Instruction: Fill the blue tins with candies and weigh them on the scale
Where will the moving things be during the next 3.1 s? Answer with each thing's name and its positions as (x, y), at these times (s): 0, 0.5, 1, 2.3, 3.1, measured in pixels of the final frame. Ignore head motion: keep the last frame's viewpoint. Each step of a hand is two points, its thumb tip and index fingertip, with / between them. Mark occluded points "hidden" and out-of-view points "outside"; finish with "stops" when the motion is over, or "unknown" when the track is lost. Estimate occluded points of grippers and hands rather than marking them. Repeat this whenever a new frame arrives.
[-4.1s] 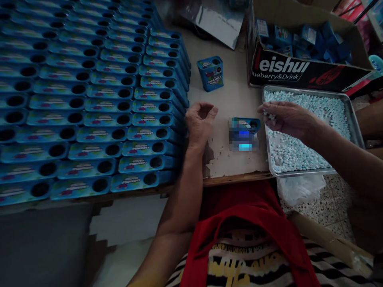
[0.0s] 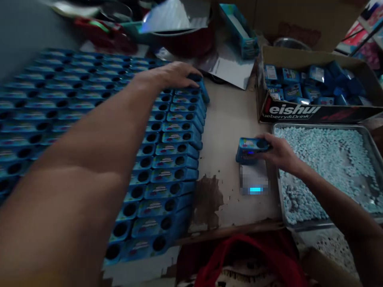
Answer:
blue candy tin: (198, 84) (190, 79) hidden hidden hidden
blue candy tin: (251, 150) (261, 170) stops
right hand: (253, 154)/(252, 142) (288, 156)/(286, 146) (293, 146)/(293, 141) (306, 164)/(299, 162) (281, 151)/(276, 140)

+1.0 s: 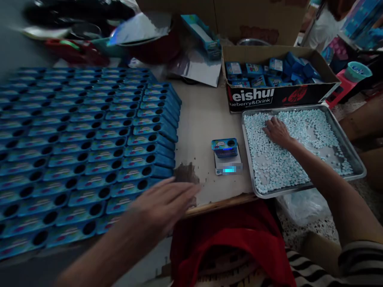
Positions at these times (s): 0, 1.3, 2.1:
left hand: (197, 199)/(214, 190) (214, 156)/(204, 140) (220, 153)/(211, 135)
right hand: (263, 130)/(265, 126) (269, 140)/(265, 141) (237, 127)/(237, 121)

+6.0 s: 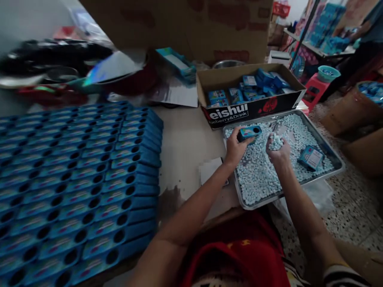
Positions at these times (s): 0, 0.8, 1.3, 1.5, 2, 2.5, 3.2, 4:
blue candy tin: (249, 133) (249, 138) (250, 139) (250, 138) (244, 138) (248, 143) (247, 141) (242, 149)
left hand: (254, 138)/(247, 130) (254, 145)/(251, 134) (254, 144)/(251, 134) (255, 144)/(251, 134) (249, 141)/(242, 132) (252, 146)/(248, 137) (254, 147)/(248, 137) (241, 155)/(238, 142)
right hand: (277, 132)/(274, 132) (285, 107)/(275, 116) (286, 107)/(271, 121) (284, 108)/(264, 122) (253, 183)/(252, 164) (277, 122)/(272, 128) (280, 117)/(279, 131) (259, 135)/(265, 139)

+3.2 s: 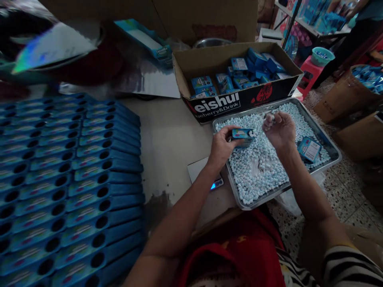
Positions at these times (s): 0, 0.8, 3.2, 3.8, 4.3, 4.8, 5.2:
blue candy tin: (242, 136) (237, 145) (192, 162) stops
blue candy tin: (309, 149) (309, 149) hidden hidden (252, 128) (250, 138) (251, 138)
left hand: (249, 143)/(243, 132) (235, 152)/(232, 138) unknown
right hand: (278, 108)/(276, 124) (254, 128)/(261, 132) (232, 134)/(237, 130) unknown

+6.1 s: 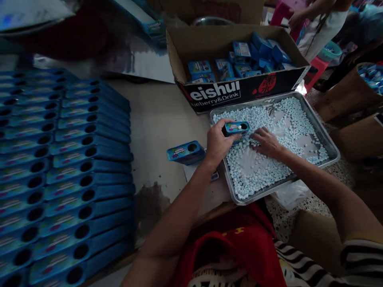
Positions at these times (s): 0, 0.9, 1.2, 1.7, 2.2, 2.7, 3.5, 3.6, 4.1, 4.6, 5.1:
blue candy tin: (236, 129) (247, 136) (247, 136) (248, 135) (233, 124) (247, 139) (249, 137) (244, 136) (235, 130) (244, 139) (245, 137)
left hand: (239, 136)/(235, 124) (251, 144)/(247, 131) (251, 144)/(248, 132) (253, 141)/(247, 129) (239, 130)/(231, 120) (253, 144)/(246, 133) (255, 144)/(248, 132) (251, 142)/(244, 130) (240, 138)/(234, 126) (250, 143)/(241, 133) (252, 144)/(245, 131)
right hand: (249, 145)/(248, 138) (281, 103)/(272, 112) (285, 101)/(266, 107) (293, 112)/(261, 115) (239, 131)/(244, 116) (280, 112)/(276, 119) (291, 106)/(261, 117) (285, 119)/(262, 118) (249, 152)/(249, 146) (280, 97)/(277, 109) (275, 97)/(272, 114)

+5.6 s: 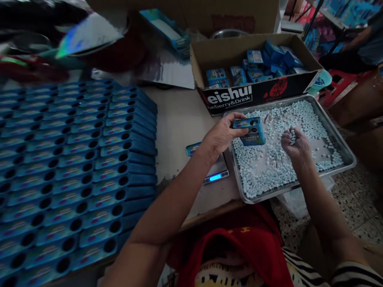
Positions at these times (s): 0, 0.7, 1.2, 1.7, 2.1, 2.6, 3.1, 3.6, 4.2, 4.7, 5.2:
blue candy tin: (194, 149) (194, 149) (246, 140) (259, 141) (261, 141) (255, 138) (196, 151) (200, 157) (200, 157) (209, 154) (229, 145)
blue candy tin: (250, 130) (193, 126) stops
left hand: (249, 131)/(244, 120) (201, 146)/(184, 131) (253, 147)/(249, 132) (260, 148)/(261, 136) (262, 148)/(260, 136) (263, 145)/(257, 133) (207, 155)/(197, 142) (163, 167)/(157, 156) (185, 169)/(174, 159) (210, 157)/(205, 147) (226, 146)/(225, 139)
right hand: (287, 130)/(291, 130) (272, 124)/(274, 126) (270, 100)/(265, 117) (294, 98)/(277, 120) (295, 101)/(275, 120) (266, 140)/(260, 129) (247, 143)/(253, 135) (244, 153)/(242, 137) (248, 156)/(250, 155) (243, 148)/(246, 144) (253, 140)/(248, 143)

